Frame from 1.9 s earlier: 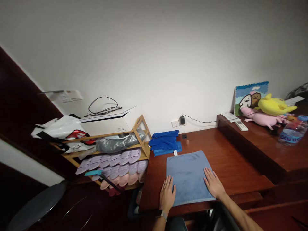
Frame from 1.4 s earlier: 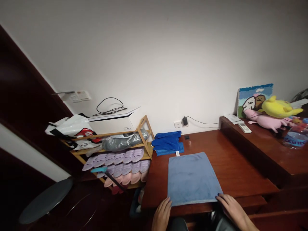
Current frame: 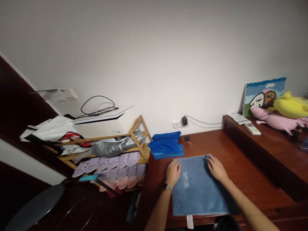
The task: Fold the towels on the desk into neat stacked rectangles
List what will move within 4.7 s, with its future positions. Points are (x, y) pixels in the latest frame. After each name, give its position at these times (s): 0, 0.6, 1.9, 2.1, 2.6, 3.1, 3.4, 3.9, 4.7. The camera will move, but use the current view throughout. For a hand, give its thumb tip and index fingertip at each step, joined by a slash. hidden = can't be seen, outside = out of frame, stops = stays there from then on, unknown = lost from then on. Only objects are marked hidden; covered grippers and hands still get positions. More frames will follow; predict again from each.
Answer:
grey-blue square towel with lettering: (200, 184) (200, 183) (197, 182) (197, 182) (197, 182) (197, 182) (197, 182) (198, 182) (221, 173)
left hand: (179, 164)/(180, 160) (195, 167)/(195, 159) (198, 182)/(196, 171) (178, 187)/(175, 177) (174, 187)/(173, 178) (198, 187)/(194, 175) (176, 187)/(173, 176) (177, 187)/(174, 176) (159, 179)/(158, 172)
right hand: (209, 162)/(206, 157) (206, 161)/(206, 155) (207, 169)/(207, 161) (207, 168)/(207, 160) (216, 190)/(216, 179) (216, 189)/(216, 178) (216, 190)/(216, 179) (203, 183)/(203, 173) (221, 180)/(220, 168)

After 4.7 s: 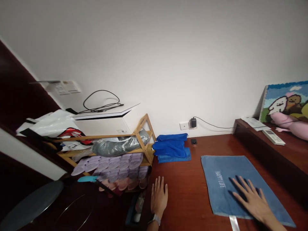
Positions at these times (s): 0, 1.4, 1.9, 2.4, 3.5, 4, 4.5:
grey-blue square towel with lettering: (237, 185) (225, 149) stops
long royal blue towel: (170, 149) (172, 150) (172, 144) (174, 161) outside outside outside
left hand: (165, 185)/(163, 177) (165, 188)/(163, 178) (166, 188)/(163, 179) (165, 187)/(165, 181) (201, 227)/(206, 218) outside outside/(111, 224)
right hand: (236, 193)/(234, 179) (186, 158)/(185, 156) (174, 135)/(175, 135) (183, 138)/(189, 142) outside outside outside

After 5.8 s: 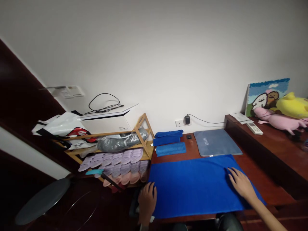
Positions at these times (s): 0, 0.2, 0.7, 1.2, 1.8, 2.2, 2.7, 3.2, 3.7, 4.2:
left hand: (154, 187)/(155, 182) (159, 172)/(159, 166) (160, 170)/(158, 163) (160, 170)/(160, 162) (161, 169)/(160, 162) (161, 170)/(160, 162) (161, 169)/(160, 162) (160, 171)/(160, 164) (161, 195)/(162, 184) (160, 172)/(160, 165)
right hand: (229, 175)/(227, 168) (225, 165)/(223, 159) (230, 162)/(232, 156) (192, 164)/(193, 156) (226, 163)/(228, 157) (215, 163)/(217, 156) (219, 176)/(220, 167) (238, 176)/(240, 168) (206, 193)/(205, 180) (217, 166)/(216, 158)

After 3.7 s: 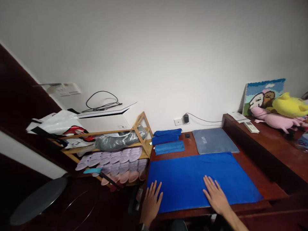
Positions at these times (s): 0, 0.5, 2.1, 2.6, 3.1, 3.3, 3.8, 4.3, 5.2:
long royal blue towel: (197, 181) (197, 181) (197, 181) (191, 182) (165, 195) (166, 191) (165, 193) (158, 197) outside
left hand: (160, 192)/(161, 182) (159, 170)/(159, 164) (261, 203)/(260, 195) (233, 193)/(231, 194) (148, 211)/(152, 212) (145, 217)/(148, 220) (145, 218)/(148, 217) (135, 193)/(135, 194) (135, 192)/(136, 188)
right hand: (204, 190)/(203, 178) (215, 163)/(214, 156) (232, 154)/(232, 152) (220, 146)/(219, 147) (150, 164)/(151, 164) (152, 167)/(150, 165) (151, 164)/(151, 165) (178, 149)/(182, 148) (240, 180)/(243, 179)

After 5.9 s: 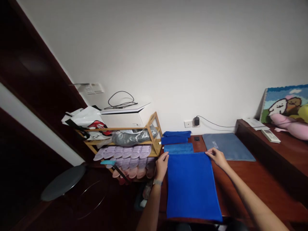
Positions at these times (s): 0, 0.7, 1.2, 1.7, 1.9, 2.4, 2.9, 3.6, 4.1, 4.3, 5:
left hand: (169, 155)/(169, 153) (179, 187)/(177, 177) (177, 183)/(178, 174) (181, 193)/(178, 182) (179, 192)/(177, 181) (206, 167)/(205, 161) (177, 165)/(176, 159) (195, 165)/(195, 158) (177, 169)/(175, 162) (177, 169)/(174, 162) (188, 170)/(187, 161)
right hand: (206, 150)/(208, 153) (198, 184)/(197, 173) (204, 183)/(210, 174) (205, 168)/(206, 162) (206, 168)/(207, 161) (207, 168)/(207, 161) (206, 167)/(208, 160) (206, 166)/(207, 160) (207, 167)/(208, 160) (206, 167)/(208, 160) (209, 175)/(210, 167)

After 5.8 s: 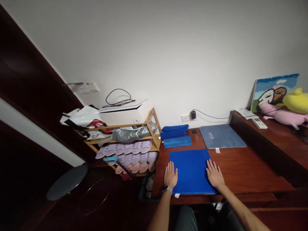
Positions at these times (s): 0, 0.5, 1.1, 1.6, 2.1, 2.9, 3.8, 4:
long royal blue towel: (192, 171) (192, 171) (192, 171) (192, 171) (192, 171) (192, 171) (198, 178) (213, 195)
left hand: (175, 168)/(173, 161) (176, 168)/(174, 160) (174, 176)/(171, 168) (174, 177)/(171, 168) (187, 181)/(184, 171) (171, 193)/(172, 181) (168, 189)/(172, 187) (173, 175)/(177, 174)
right hand: (206, 168)/(207, 160) (208, 173)/(209, 165) (208, 173)/(209, 165) (208, 175)/(209, 167) (209, 178)/(210, 169) (210, 180)/(209, 170) (241, 188)/(226, 179) (255, 177)/(242, 167)

